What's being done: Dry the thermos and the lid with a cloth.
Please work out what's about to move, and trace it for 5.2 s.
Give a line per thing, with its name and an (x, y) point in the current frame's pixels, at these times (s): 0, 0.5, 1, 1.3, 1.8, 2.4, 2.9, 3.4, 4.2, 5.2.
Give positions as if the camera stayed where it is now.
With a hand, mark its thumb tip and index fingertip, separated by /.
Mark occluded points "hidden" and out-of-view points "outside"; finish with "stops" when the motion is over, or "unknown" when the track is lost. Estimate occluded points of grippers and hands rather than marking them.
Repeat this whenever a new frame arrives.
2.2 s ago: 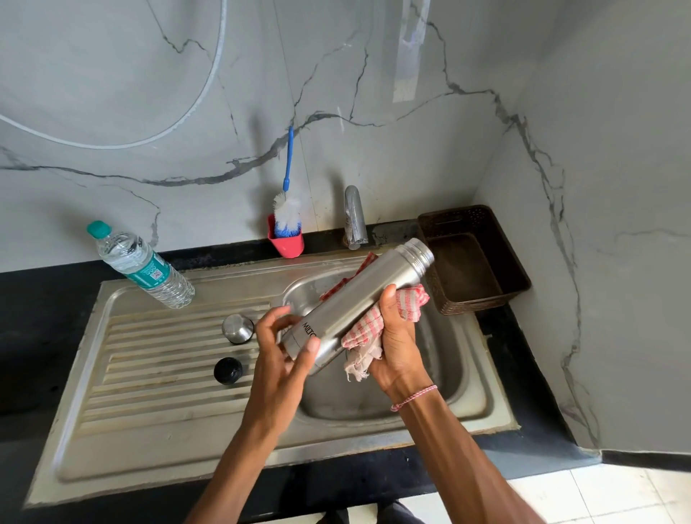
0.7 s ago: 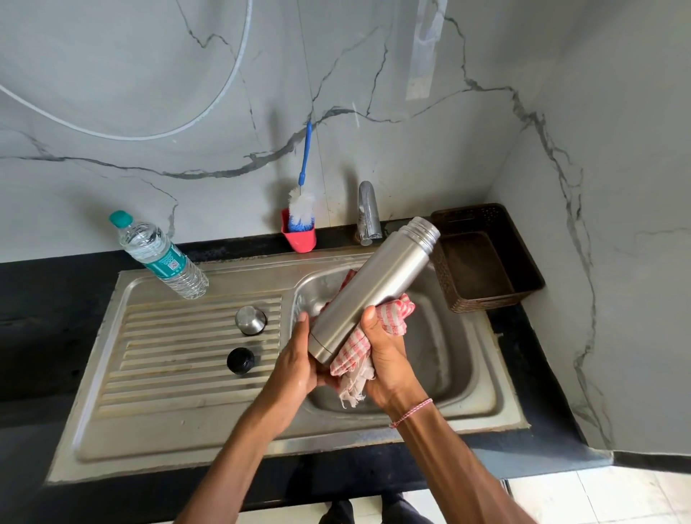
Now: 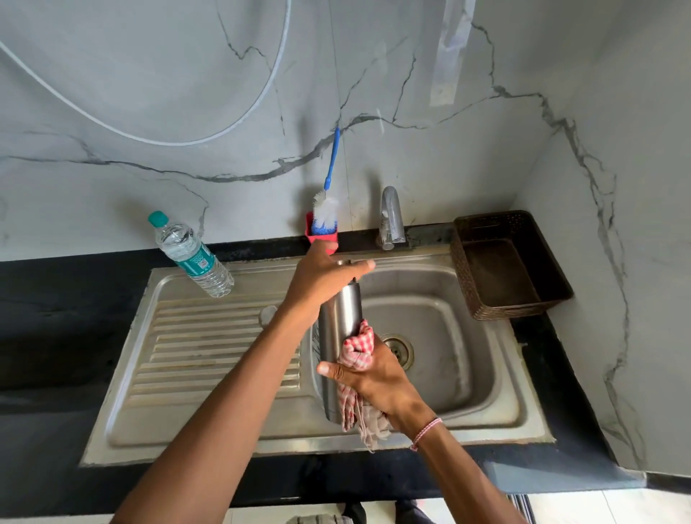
stainless steel thermos: (339, 330) (335, 335) (335, 319) (329, 313) (333, 286) (312, 272) (325, 277) (340, 294) (330, 288) (355, 371)
red and white checkered cloth: (358, 362) (379, 385) (371, 398) (372, 365) (374, 361) (371, 338) (386, 339) (371, 348) (372, 381) (393, 385)
left hand: (376, 256)/(343, 246) (343, 243)/(340, 247) (332, 238)/(330, 247) (334, 240)/(320, 249) (299, 223)/(292, 219) (251, 223)/(248, 232) (273, 221)/(258, 231) (339, 239)/(315, 232) (289, 221)/(283, 223) (356, 272)/(362, 289)
right hand: (317, 371)/(336, 346) (351, 345)/(343, 348) (354, 341)/(337, 344) (344, 360)/(355, 358) (395, 312)/(346, 328) (343, 334)/(354, 335) (366, 320)/(369, 308) (346, 335)/(363, 293) (394, 331)/(352, 345) (376, 319)/(342, 338)

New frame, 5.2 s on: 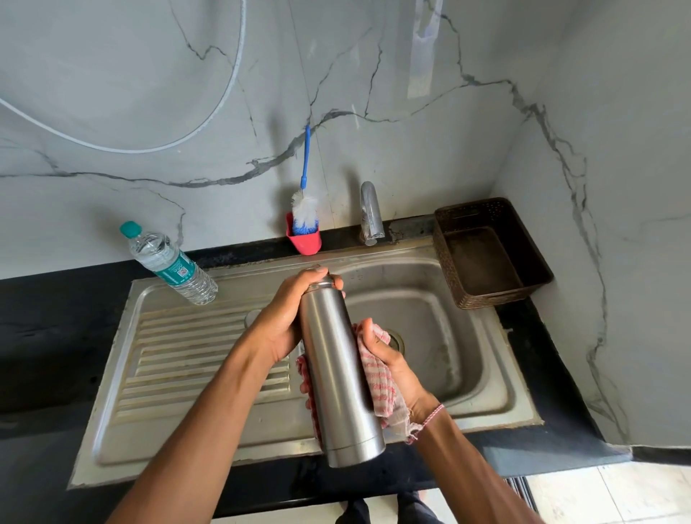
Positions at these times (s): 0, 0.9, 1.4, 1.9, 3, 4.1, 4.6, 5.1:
stainless steel thermos: (338, 371) (338, 316) (344, 335) (345, 342) (328, 366) (334, 358) (331, 354) (327, 348)
red and white checkered cloth: (378, 381) (346, 358) (401, 308) (403, 315) (359, 322) (377, 379) hidden hidden
left hand: (333, 271)/(341, 288) (284, 345)/(332, 358) (329, 393)/(292, 352) (290, 359)/(329, 384) (347, 286)/(337, 280) (326, 265)/(328, 283) unknown
right hand: (357, 317)/(326, 338) (346, 311)/(347, 303) (410, 264)/(407, 251) (409, 267)/(399, 252) (353, 271)/(341, 277) (351, 346)/(325, 349) unknown

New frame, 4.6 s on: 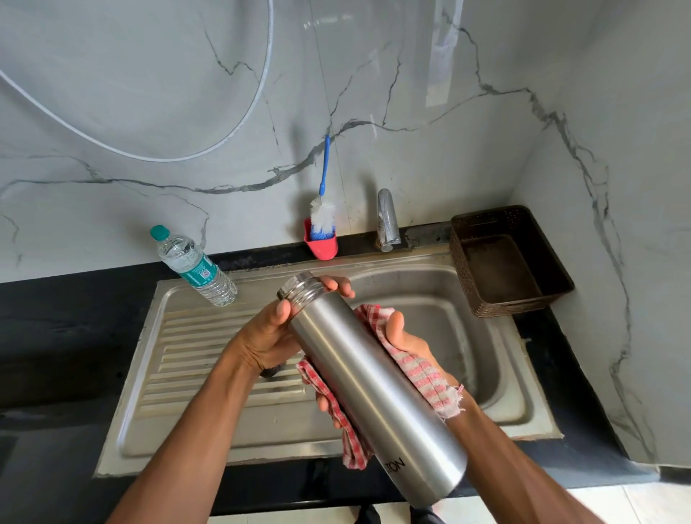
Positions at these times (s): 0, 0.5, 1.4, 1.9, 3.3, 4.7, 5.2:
stainless steel thermos: (347, 355) (344, 348) (308, 288) (305, 294) (179, 329) stops
red and white checkered cloth: hidden hidden (371, 332) (364, 336) (330, 366) (353, 378) (346, 342)
black thermos stopper: (270, 371) (270, 371) (270, 371) (270, 371) (270, 371) (269, 361) (329, 347)

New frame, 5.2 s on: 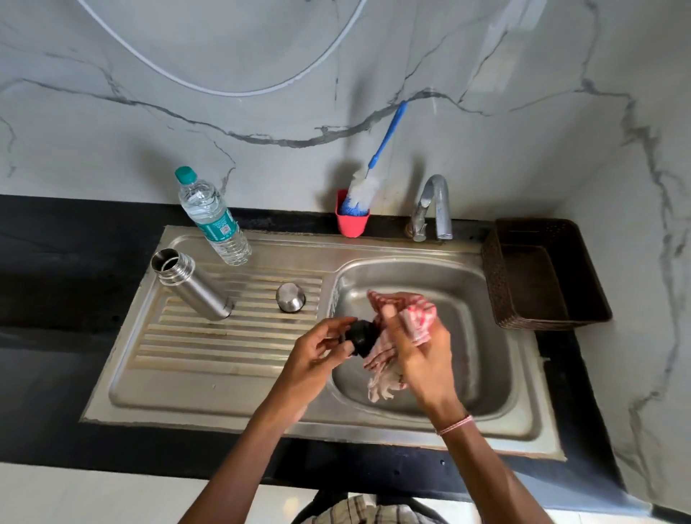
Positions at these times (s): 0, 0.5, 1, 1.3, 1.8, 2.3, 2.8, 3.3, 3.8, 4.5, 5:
red and white checkered cloth: (393, 340) (404, 348) (418, 356) (415, 361) (409, 343) (448, 342) (441, 328) (428, 336) (427, 338) (456, 341) (423, 334)
black thermos stopper: (362, 337) (388, 323) (392, 324) (394, 345) (396, 324) (399, 303) (412, 320) (407, 323) (400, 315) (392, 305) (392, 315)
left hand: (353, 346)/(353, 322) (388, 340)/(391, 314) (390, 329)/(389, 305) (396, 353)/(407, 325) (388, 340)/(394, 315) (388, 312)/(385, 289) (409, 322)/(406, 305) (401, 339)/(412, 320) (410, 326)/(420, 323) (380, 313)/(384, 312) (391, 309)/(401, 309)
right hand: (385, 308)/(380, 311) (414, 302)/(381, 309) (400, 348)/(401, 302) (406, 297)/(380, 323) (393, 329)/(389, 310) (464, 311)/(441, 283) (465, 269)/(403, 285) (443, 281)/(406, 286) (410, 317)/(416, 279) (515, 316)/(479, 312) (421, 356)/(422, 324)

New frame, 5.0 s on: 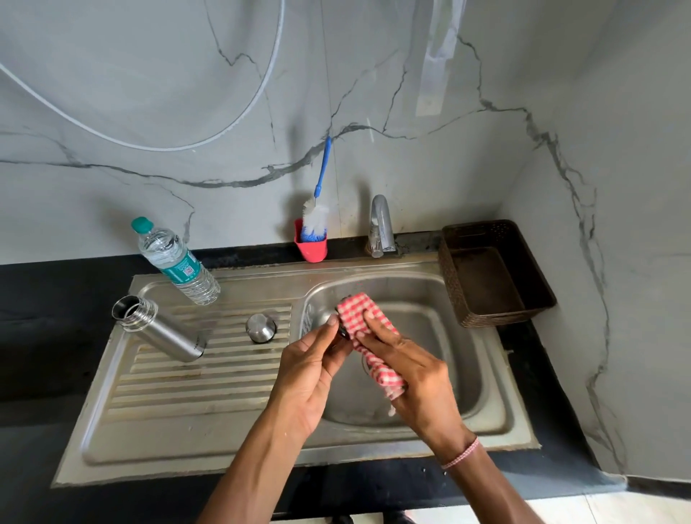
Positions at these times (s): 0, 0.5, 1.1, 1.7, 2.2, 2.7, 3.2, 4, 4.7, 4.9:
red and white checkered cloth: (367, 340) (362, 326) (394, 346) (373, 366) (365, 333) (373, 375) (350, 329) (352, 381) (350, 355) (378, 374)
black thermos stopper: (341, 327) (336, 327) (344, 333) (346, 344) (339, 336) (339, 331) (319, 319) (323, 319) (323, 354) (325, 350)
left hand: (337, 322)/(348, 321) (331, 324)/(342, 323) (353, 338)/(355, 314) (350, 348)/(349, 326) (350, 344)/(340, 324) (352, 357)/(342, 311) (337, 326)/(331, 307) (319, 324)/(333, 319) (324, 354)/(329, 347) (319, 353)/(326, 348)
right hand: (370, 362)/(363, 331) (362, 352)/(357, 327) (398, 329)/(398, 313) (381, 348)/(375, 330) (372, 350)/(360, 323) (368, 333)/(352, 319) (357, 350)/(342, 324) (354, 336)/(348, 326) (357, 365)/(341, 354) (378, 340)/(365, 318)

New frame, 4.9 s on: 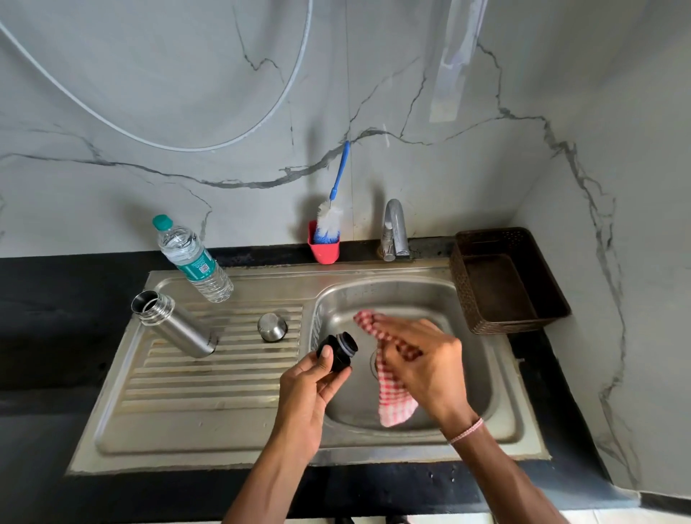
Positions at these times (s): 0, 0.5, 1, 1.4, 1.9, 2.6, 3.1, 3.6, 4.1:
red and white checkered cloth: (391, 376) (379, 380) (359, 408) (337, 393) (327, 390) (340, 383) (380, 376) (393, 372) (373, 335)
black thermos stopper: (338, 350) (329, 340) (270, 373) (220, 378) (261, 360) (267, 364) stops
steel thermos lid: (272, 327) (272, 327) (272, 327) (272, 327) (272, 327) (271, 327) (288, 307) (343, 335) (348, 342)
left hand: (332, 353)/(338, 348) (324, 343)/(331, 335) (288, 381)/(266, 353) (235, 386)/(214, 357) (273, 370)/(258, 338) (278, 341)/(252, 315) (298, 317)/(280, 298) (341, 329)/(344, 313) (349, 333)/(341, 305)
right hand: (391, 342)/(379, 319) (381, 350)/(373, 329) (356, 381)/(350, 365) (334, 363)/(330, 353) (325, 360)/(322, 348) (344, 355)/(338, 342) (389, 348)/(389, 336) (408, 340)/(406, 332) (386, 366)/(367, 337)

